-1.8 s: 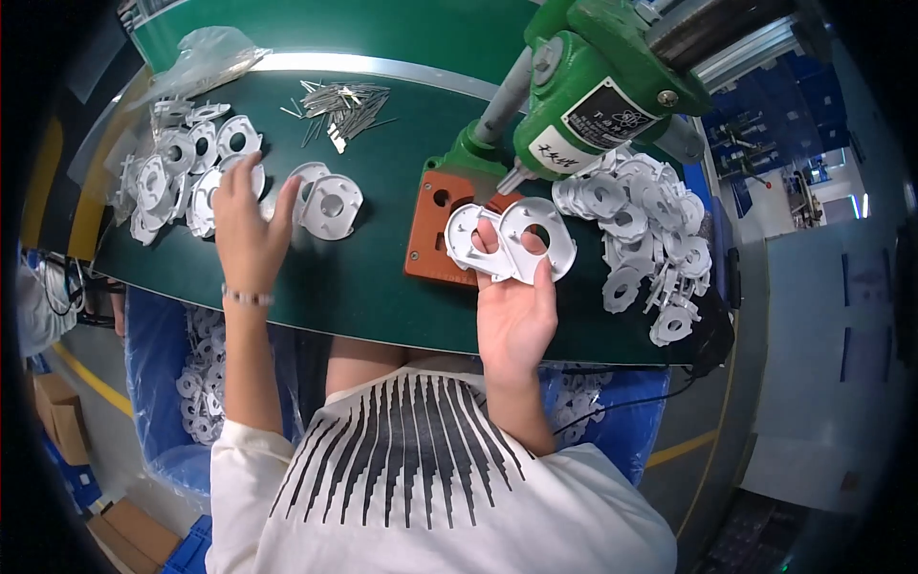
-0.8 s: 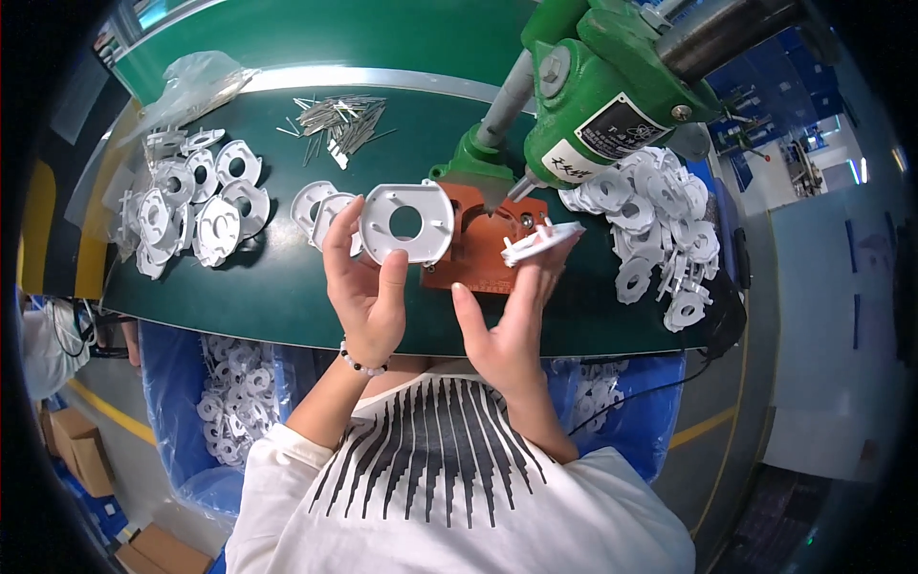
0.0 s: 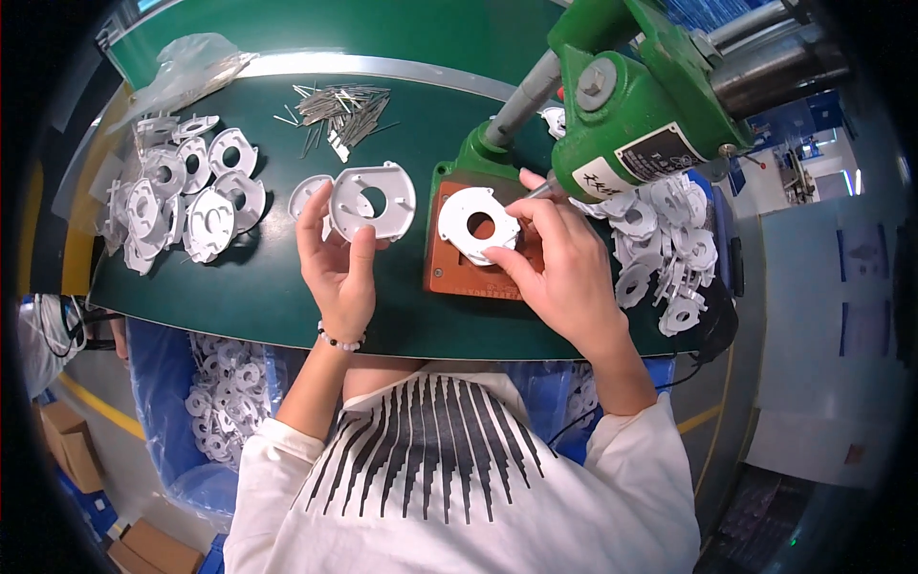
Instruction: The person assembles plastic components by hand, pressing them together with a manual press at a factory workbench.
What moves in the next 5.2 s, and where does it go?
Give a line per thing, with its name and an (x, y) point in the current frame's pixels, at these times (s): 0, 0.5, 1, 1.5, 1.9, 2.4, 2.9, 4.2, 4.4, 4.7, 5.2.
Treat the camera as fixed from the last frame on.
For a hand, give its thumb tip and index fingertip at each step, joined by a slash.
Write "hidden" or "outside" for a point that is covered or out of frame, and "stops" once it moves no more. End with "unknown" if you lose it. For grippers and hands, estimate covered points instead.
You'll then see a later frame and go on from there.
white plastic plate with center hole: (373, 202) (372, 204) (371, 205) (350, 225) (301, 367) (330, 365) (361, 334) (339, 267) stops
white plastic plate with center hole: (479, 225) (490, 242) (496, 273) (452, 388) (468, 377) (482, 366) (495, 395) (490, 234) (497, 237) stops
right hand: (493, 263)/(514, 200) (501, 265)/(521, 236) (528, 248)/(515, 225) (539, 392)/(550, 345) (447, 330)/(457, 319) (473, 379)/(480, 361) (509, 384)/(513, 365) (501, 227)/(500, 186) (497, 266)/(487, 195) (493, 272)/(481, 204) (503, 292)/(511, 221)

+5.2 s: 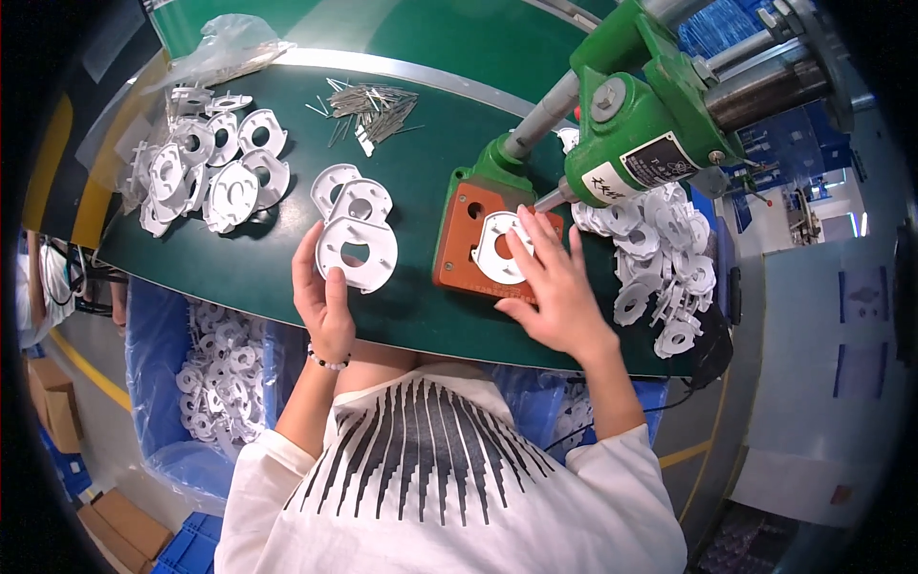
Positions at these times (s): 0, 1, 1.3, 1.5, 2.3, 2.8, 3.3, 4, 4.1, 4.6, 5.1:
white plastic plate with center hole: (356, 254) (500, 333) (499, 335) (503, 338) (519, 346) (509, 347) (575, 351) (556, 287) (544, 276) (527, 251) (518, 241)
white plastic plate with center hole: (505, 247) (503, 247) (503, 245) (507, 245) (509, 251) (501, 249) (514, 250) (381, 181) (337, 193) (332, 221) (316, 231)
metal press lever with red grip: hidden (850, 121) (715, 332) (658, 279) (779, 116) hidden hidden hidden hidden hidden hidden
left hand: (335, 266)/(317, 222) (524, 338)/(541, 302) (526, 335)/(542, 300) (523, 338)/(539, 306) (524, 354)/(538, 318) (500, 338)/(512, 281) (506, 257)/(504, 201) (371, 156)/(361, 135) (319, 166)/(306, 146) (317, 197)/(301, 182) (295, 210)/(279, 195)

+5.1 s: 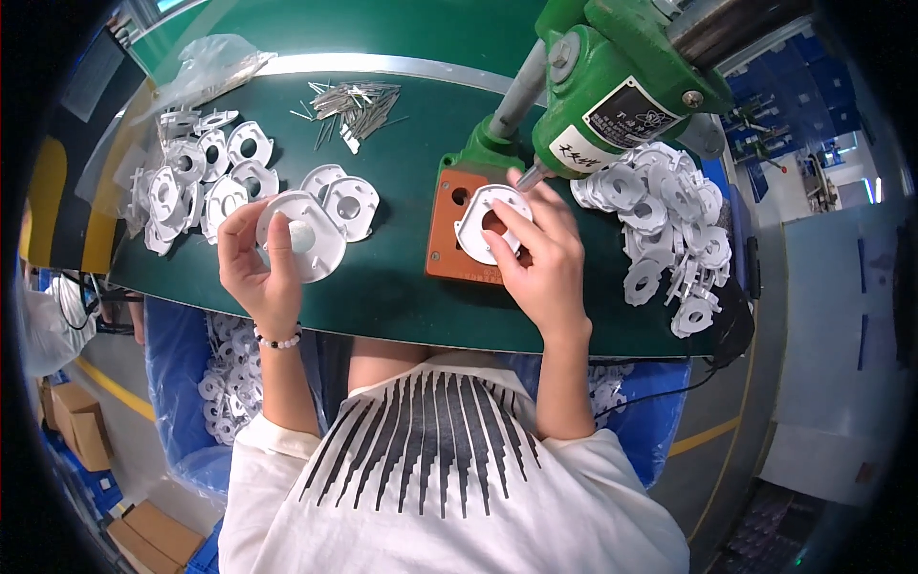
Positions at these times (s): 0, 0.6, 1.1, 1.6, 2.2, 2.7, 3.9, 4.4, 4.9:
white plastic plate with center hole: (493, 224) (495, 233) (491, 238) (491, 238) (491, 238) (491, 238) (364, 350) (267, 378) hidden
white plastic plate with center hole: (301, 235) (285, 255) (318, 271) (320, 278) (319, 286) (302, 277) (372, 333) (289, 374) hidden
metal press lever with red grip: hidden hidden (820, 45) (659, 255) (780, 311) hidden hidden hidden hidden
left hand: (277, 217)/(261, 206) (263, 241)/(247, 229) (291, 264)/(280, 255) (301, 262)/(290, 250) (295, 266)/(288, 258) (278, 265)/(276, 245) (313, 330)/(363, 276) (267, 371)/(260, 355) (183, 324)/(149, 343)
right hand: (492, 234)/(501, 206) (528, 215)/(514, 200) (793, 10)/outside (563, 374)/(574, 375) (716, 529)/(796, 511) (633, 82)/(612, 79) (385, 322)/(378, 302) (343, 384)/(325, 369) (346, 247)/(344, 184)

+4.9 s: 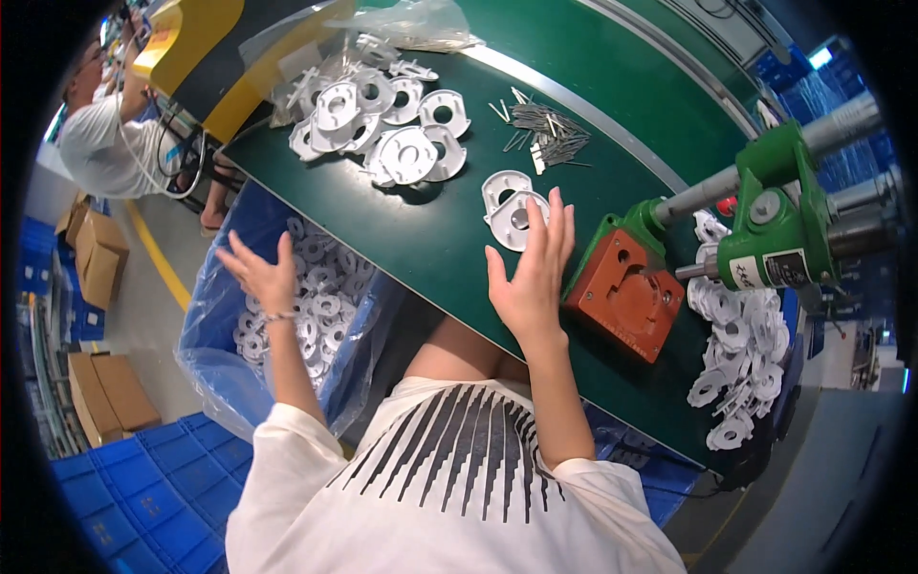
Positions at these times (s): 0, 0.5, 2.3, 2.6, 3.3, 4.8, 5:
white plastic plate with center hole: (519, 220) (509, 242) (637, 295) (643, 294) (635, 296) (644, 303) (644, 303)
white plastic plate with center hole: (506, 194) (504, 212) (524, 267) (524, 266) (524, 267) hidden hidden
left hand: (282, 233)/(236, 231) (505, 224)/(501, 189) (511, 241)/(520, 228) (511, 241)/(520, 226) (510, 242)/(518, 227) (546, 354)/(585, 263) (543, 363)/(581, 281)
right hand: (501, 251)/(535, 198) (497, 264)/(517, 245) (639, 294)/(675, 270) (654, 277)/(648, 248) (665, 279)/(672, 250) unknown

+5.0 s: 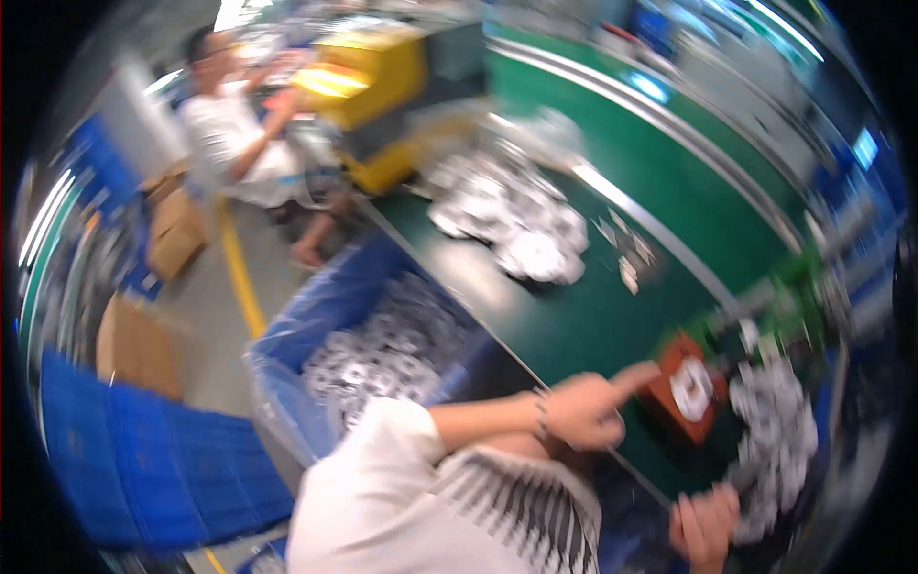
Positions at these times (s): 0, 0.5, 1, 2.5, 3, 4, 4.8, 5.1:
white plastic plate with center hole: (691, 389) (691, 389) (691, 389) (696, 386) (621, 412) hidden hidden hidden
white plastic plate with center hole: hidden (600, 419) (579, 415) (621, 460) (584, 469) (682, 400) (688, 378) (688, 381)
metal press lever with red grip: (746, 476) (770, 431) (874, 300) hidden hidden hidden hidden hidden
left hand: (613, 422)/(647, 361) (602, 409)/(629, 365) (583, 401)/(604, 371) (640, 442)/(655, 382) (599, 445)/(611, 430) (675, 407)/(686, 360) (682, 371)/(695, 327) (680, 375)/(690, 335)
right hand: (689, 503)/(695, 495) (674, 489)/(685, 502) unknown

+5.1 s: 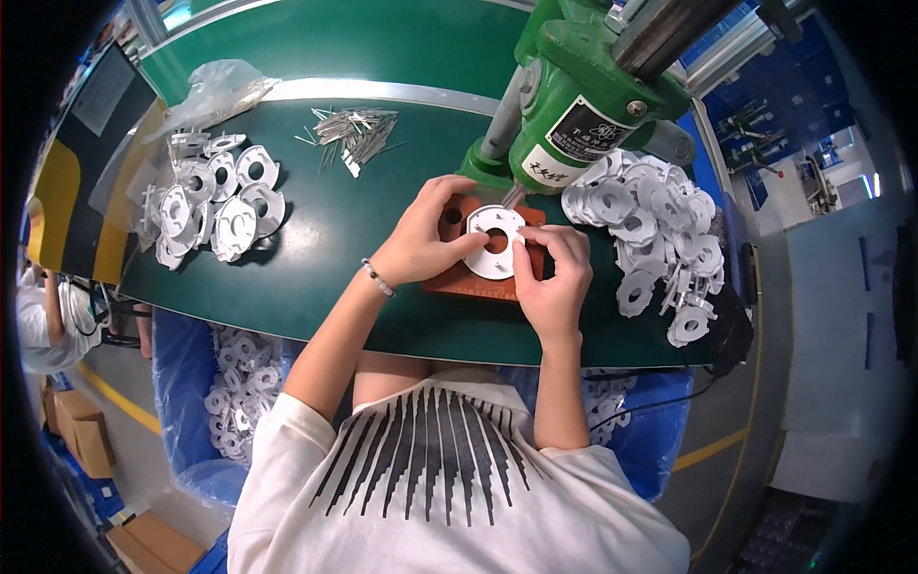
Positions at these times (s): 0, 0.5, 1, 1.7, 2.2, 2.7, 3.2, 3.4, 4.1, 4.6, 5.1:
white plastic plate with center hole: (495, 241) (489, 246) (487, 246) (487, 243) (478, 239) (491, 236) (343, 258) (246, 366) hidden hidden hidden
metal press lever with red grip: hidden hidden hidden (688, 319) (687, 281) hidden hidden hidden hidden hidden hidden
bunch of white plastic plates: hidden hidden hidden hidden hidden hidden hidden hidden (242, 409) (282, 328) (243, 345)
left hand: (480, 240)/(471, 185) (476, 210)/(482, 205) (472, 213)/(471, 191) (475, 210)/(470, 186) (470, 200)/(475, 188) (481, 225)/(480, 204) (311, 235)/(301, 209) (224, 362)/(215, 348) (282, 407)/(268, 394) (301, 342)/(291, 323) (269, 363)/(258, 342)
right hand: (521, 244)/(529, 238) (512, 233)/(525, 231) (565, 202)/(572, 181) (691, 400)/(700, 400) (696, 387)/(701, 369) (626, 77)/(602, 67) (551, 285)/(585, 240) (371, 358)/(348, 330) (341, 323)/(322, 294) (345, 326)/(325, 299) (345, 333)/(325, 304)

